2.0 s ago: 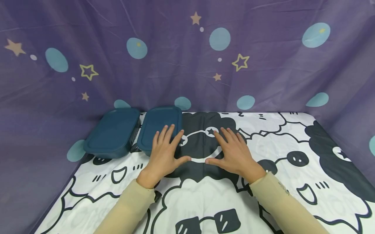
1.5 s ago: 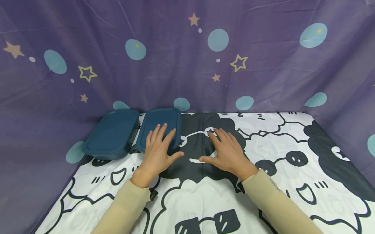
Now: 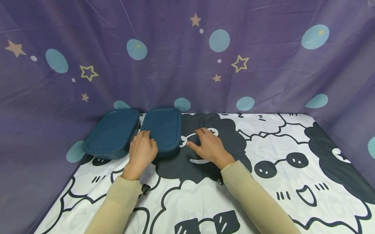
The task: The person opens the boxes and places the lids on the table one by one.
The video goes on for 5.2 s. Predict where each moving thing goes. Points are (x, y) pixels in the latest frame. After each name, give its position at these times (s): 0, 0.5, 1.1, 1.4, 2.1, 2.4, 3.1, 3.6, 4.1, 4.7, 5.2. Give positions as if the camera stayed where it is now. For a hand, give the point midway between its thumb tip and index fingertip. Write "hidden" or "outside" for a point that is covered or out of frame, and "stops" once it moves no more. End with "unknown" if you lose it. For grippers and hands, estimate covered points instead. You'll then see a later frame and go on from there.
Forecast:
left hand: (147, 135) (141, 136) (137, 137) (135, 137) (135, 137) (135, 137) (135, 137) (136, 137) (137, 136) (138, 136) (138, 139)
right hand: (187, 137) (183, 137) (179, 137) (175, 138) (173, 140) (173, 140) (174, 141) (175, 141) stops

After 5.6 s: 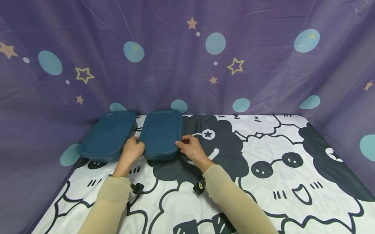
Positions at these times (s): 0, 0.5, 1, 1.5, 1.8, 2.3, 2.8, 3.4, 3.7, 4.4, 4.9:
dark teal box lid: (161, 132) (162, 131) (163, 132) (165, 131) (166, 131) (167, 132) (169, 132) (173, 133) (174, 133) (179, 132) (182, 132)
dark teal plastic box: (160, 157) (162, 157) (162, 158) (164, 157) (165, 158) (166, 158) (168, 158) (172, 159) (173, 159) (178, 158) (181, 158)
left hand: (136, 141) (137, 141) (139, 140) (140, 140) (142, 141) (143, 141) (145, 141) (148, 141) (149, 141) (154, 141) (158, 141)
right hand: (174, 140) (175, 141) (177, 140) (178, 140) (179, 140) (181, 140) (183, 141) (186, 141) (188, 141) (193, 141) (196, 141)

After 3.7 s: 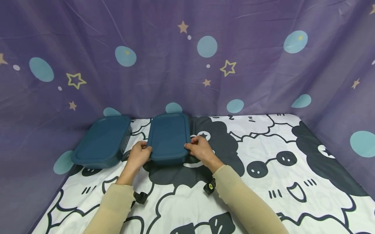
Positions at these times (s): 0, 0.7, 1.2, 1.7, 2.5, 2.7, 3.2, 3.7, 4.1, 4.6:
dark teal box lid: (169, 136) (174, 135) (177, 135) (180, 135) (183, 135) (183, 135) (185, 135) (187, 135) (188, 135) (190, 135)
dark teal plastic box: (169, 162) (174, 161) (176, 161) (179, 161) (183, 161) (183, 161) (185, 161) (188, 161) stops
left hand: (144, 145) (149, 145) (153, 145) (156, 144) (159, 144) (159, 144) (161, 144) (163, 144) stops
right hand: (184, 144) (188, 144) (191, 143) (194, 143) (197, 143) (198, 144) (199, 143) (202, 143) stops

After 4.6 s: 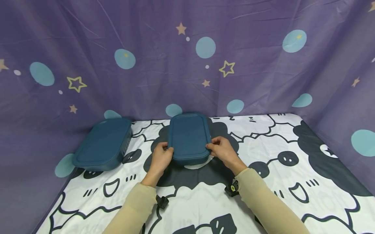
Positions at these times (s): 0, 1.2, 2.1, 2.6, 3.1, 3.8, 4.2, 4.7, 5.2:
dark teal box lid: (190, 136) (195, 135) (200, 135) (202, 135) (204, 135) (207, 135) (209, 135) (212, 134) (214, 134)
dark teal plastic box: (190, 162) (196, 162) (201, 162) (203, 162) (205, 162) (209, 162) (211, 162) (213, 161) (216, 161)
left hand: (166, 145) (171, 146) (176, 145) (178, 145) (180, 145) (184, 145) (186, 144) (189, 144) (192, 144)
right hand: (204, 143) (210, 144) (215, 144) (217, 144) (219, 144) (223, 144) (225, 143) (229, 142) (231, 142)

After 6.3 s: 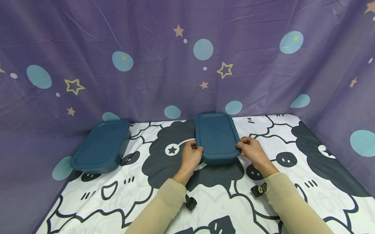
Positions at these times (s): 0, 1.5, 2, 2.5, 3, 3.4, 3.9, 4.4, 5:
left hand: (194, 145) (200, 144) stops
right hand: (234, 143) (240, 141) (241, 141) (241, 139) stops

